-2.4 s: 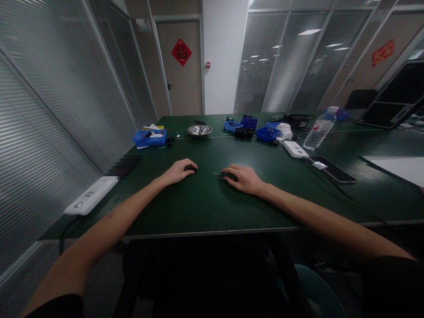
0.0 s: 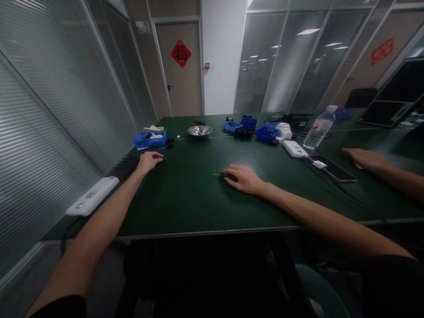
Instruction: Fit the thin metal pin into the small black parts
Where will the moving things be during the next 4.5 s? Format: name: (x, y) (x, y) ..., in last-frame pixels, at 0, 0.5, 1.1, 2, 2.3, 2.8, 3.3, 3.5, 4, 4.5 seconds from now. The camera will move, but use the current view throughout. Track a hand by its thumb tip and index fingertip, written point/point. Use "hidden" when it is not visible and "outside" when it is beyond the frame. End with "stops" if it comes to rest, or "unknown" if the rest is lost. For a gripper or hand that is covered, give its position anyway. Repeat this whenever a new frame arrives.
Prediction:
left hand: (162, 160)/(163, 158) (162, 161)/(161, 159) (161, 160)/(163, 161) (165, 161)/(163, 164) (165, 162)/(164, 165) (167, 162)/(164, 164) (168, 162)/(165, 164) (169, 162)/(165, 164) (173, 164)/(167, 160) (175, 164)/(167, 157)

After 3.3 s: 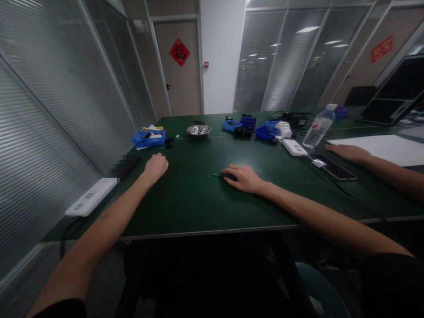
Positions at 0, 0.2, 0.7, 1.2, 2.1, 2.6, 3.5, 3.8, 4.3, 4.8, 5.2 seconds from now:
left hand: (168, 162)/(165, 164) (168, 162)/(164, 164) (172, 163)/(166, 160) (174, 163)/(166, 157) (202, 183)/(211, 171) (205, 190)/(216, 177) (204, 178)/(206, 177) stops

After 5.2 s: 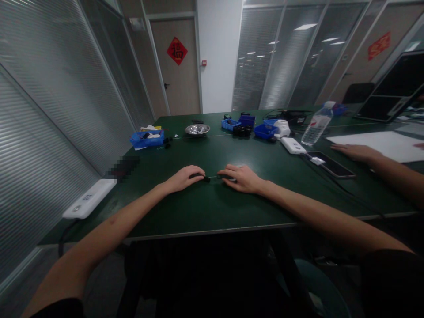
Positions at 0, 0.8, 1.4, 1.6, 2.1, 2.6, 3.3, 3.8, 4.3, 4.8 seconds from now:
small black part: (203, 178) (205, 180) (206, 181) (206, 181) (206, 182) (206, 182) (201, 178) (200, 175) (201, 177) (167, 160)
left hand: (202, 178)/(206, 177) (206, 182)/(207, 180) (205, 184)/(208, 181) (205, 185)/(209, 182) (206, 186)/(209, 184) (206, 187)/(213, 174) (196, 179)/(204, 177) (196, 175)/(205, 174) (200, 178)/(207, 178) (168, 163)/(170, 160)

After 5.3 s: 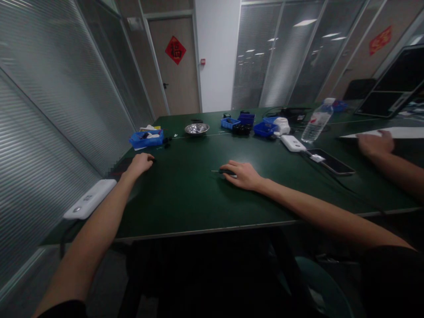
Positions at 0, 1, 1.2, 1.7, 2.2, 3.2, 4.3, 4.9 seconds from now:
small black part: (152, 159) hidden hidden hidden hidden hidden (174, 161) (202, 175)
left hand: (151, 164)/(155, 160) (150, 158)/(153, 156) (152, 160)/(153, 157) (152, 161)/(152, 159) (153, 161)/(153, 159) (154, 161)/(152, 159) (176, 163)/(179, 154) (204, 179)/(208, 172)

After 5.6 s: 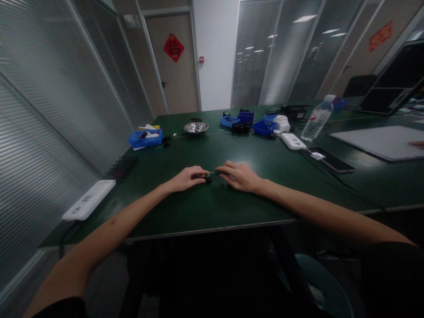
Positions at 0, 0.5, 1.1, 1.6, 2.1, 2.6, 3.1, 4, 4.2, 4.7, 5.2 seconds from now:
small black part: (205, 178) (207, 179) (192, 172) (155, 160) (151, 159) (151, 160) (151, 160) (201, 175) (204, 178) stops
left hand: (205, 181)/(211, 174) (205, 181)/(214, 179) (194, 175)/(199, 173) (157, 161)/(158, 158) (149, 162)/(152, 158) (150, 161)/(151, 158) (150, 161)/(152, 159) (199, 178)/(203, 173) (202, 180)/(206, 177) (201, 179)/(207, 177) (203, 182)/(211, 177)

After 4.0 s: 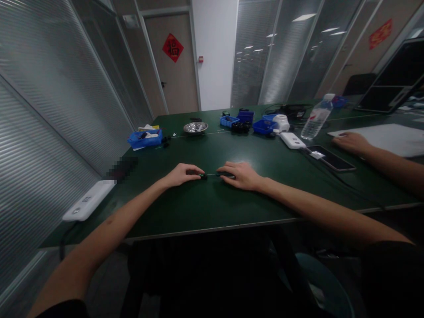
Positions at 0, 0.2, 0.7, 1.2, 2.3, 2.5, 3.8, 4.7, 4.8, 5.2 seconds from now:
small black part: (201, 175) (203, 177) (204, 179) (205, 180) (189, 167) (175, 163) hidden (202, 177) stops
left hand: (199, 177)/(203, 173) (202, 180)/(206, 176) (201, 178)/(207, 177) (203, 181)/(211, 176) (192, 171)/(196, 165) (178, 164)/(180, 162) (158, 161)/(158, 159) (202, 179)/(204, 175) (203, 181)/(205, 177) (204, 183)/(206, 179)

